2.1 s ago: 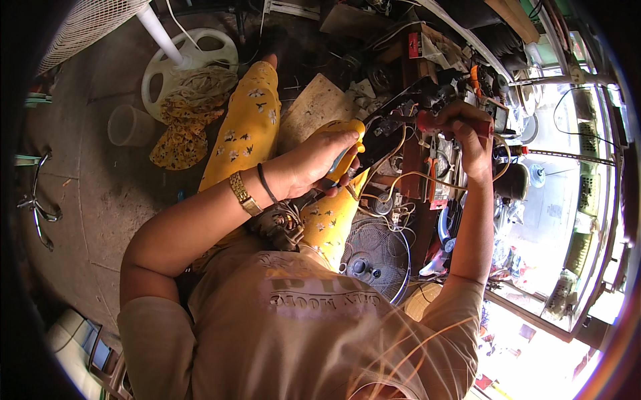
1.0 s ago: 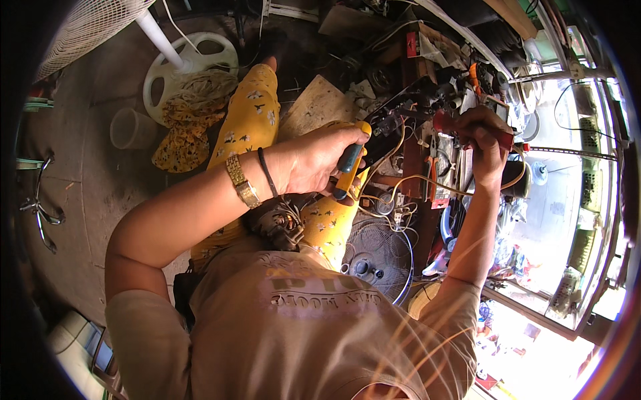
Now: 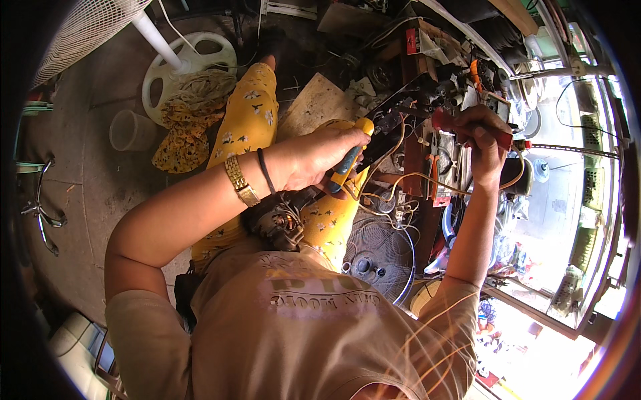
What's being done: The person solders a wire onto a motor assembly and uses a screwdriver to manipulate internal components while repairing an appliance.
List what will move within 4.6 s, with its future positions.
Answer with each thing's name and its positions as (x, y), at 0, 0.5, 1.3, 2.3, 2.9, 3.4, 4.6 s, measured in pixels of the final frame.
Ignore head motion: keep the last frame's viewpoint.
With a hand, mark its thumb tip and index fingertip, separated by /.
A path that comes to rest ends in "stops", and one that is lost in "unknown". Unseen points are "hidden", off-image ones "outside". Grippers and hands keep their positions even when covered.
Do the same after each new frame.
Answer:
yellow and blue handled pliers: (357, 144) (359, 142) (361, 143) (348, 90) (361, 103) (368, 103) (357, 97)
red-handled soldering iron: (450, 123) (451, 124) (453, 126) (466, 141) (466, 144) (465, 144) (431, 139)
left hand: (368, 137)/(366, 153) (371, 150)/(366, 164) (368, 159)/(354, 165) (315, 112)/(328, 90) (333, 99)/(346, 91) (345, 91)/(346, 87) (329, 96)/(337, 87)
right hand: (478, 131)/(459, 122) (480, 133)/(461, 124) (482, 135)/(463, 125) (492, 153)/(475, 141) (491, 158)/(473, 147) (489, 158)/(472, 146) (449, 153)/(437, 140)

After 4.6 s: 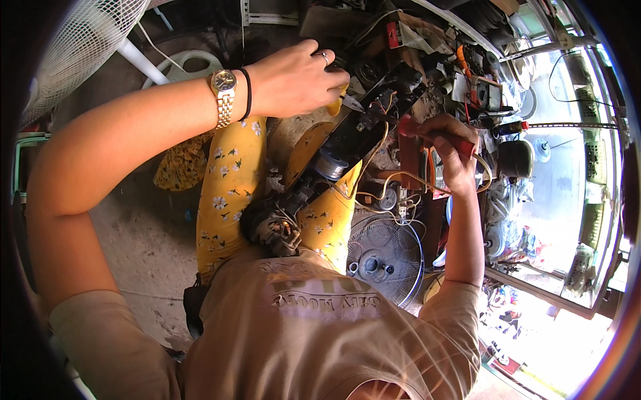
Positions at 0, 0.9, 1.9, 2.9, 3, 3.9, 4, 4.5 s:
yellow and blue handled pliers: (339, 98) (337, 100) (326, 90) (299, 78) (302, 75) (293, 53) (282, 41) (252, 43)
red-handled soldering iron: (417, 130) (410, 129) (401, 121) (381, 107) (381, 106) (366, 123) (375, 116) (497, 144)
left hand: (311, 100)/(317, 90) (310, 94)/(309, 90) (297, 85)/(292, 83) (272, 79)/(272, 73) (277, 71)/(274, 69) (251, 62)/(264, 46) (247, 58)/(260, 39) (249, 57)/(256, 48)
right hand: (436, 143)/(423, 131) (429, 146)/(419, 133) (422, 141)/(411, 126) (397, 120)/(399, 109) (395, 120)/(396, 109) (378, 139)/(372, 129) (393, 136)/(391, 124) (499, 166)/(502, 158)

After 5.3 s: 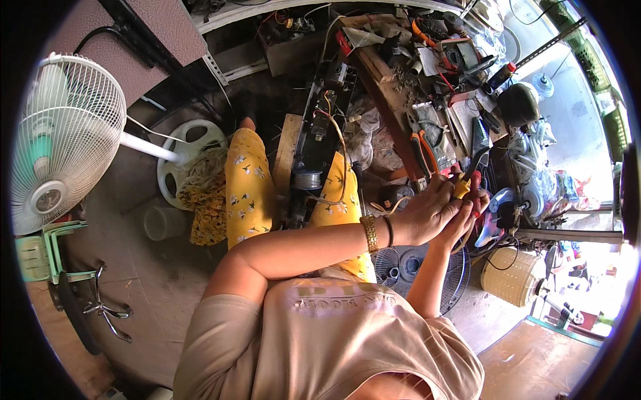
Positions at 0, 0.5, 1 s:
yellow and blue handled pliers: (462, 187) (475, 192) (482, 198)
red-handled soldering iron: (476, 186) (489, 204) (495, 206)
left hand: (457, 206)/(456, 188) (299, 127)/(299, 119) (286, 103)/(286, 102)
right hand: (466, 196)/(475, 191) (474, 194)/(485, 192) (482, 197)/(492, 198)

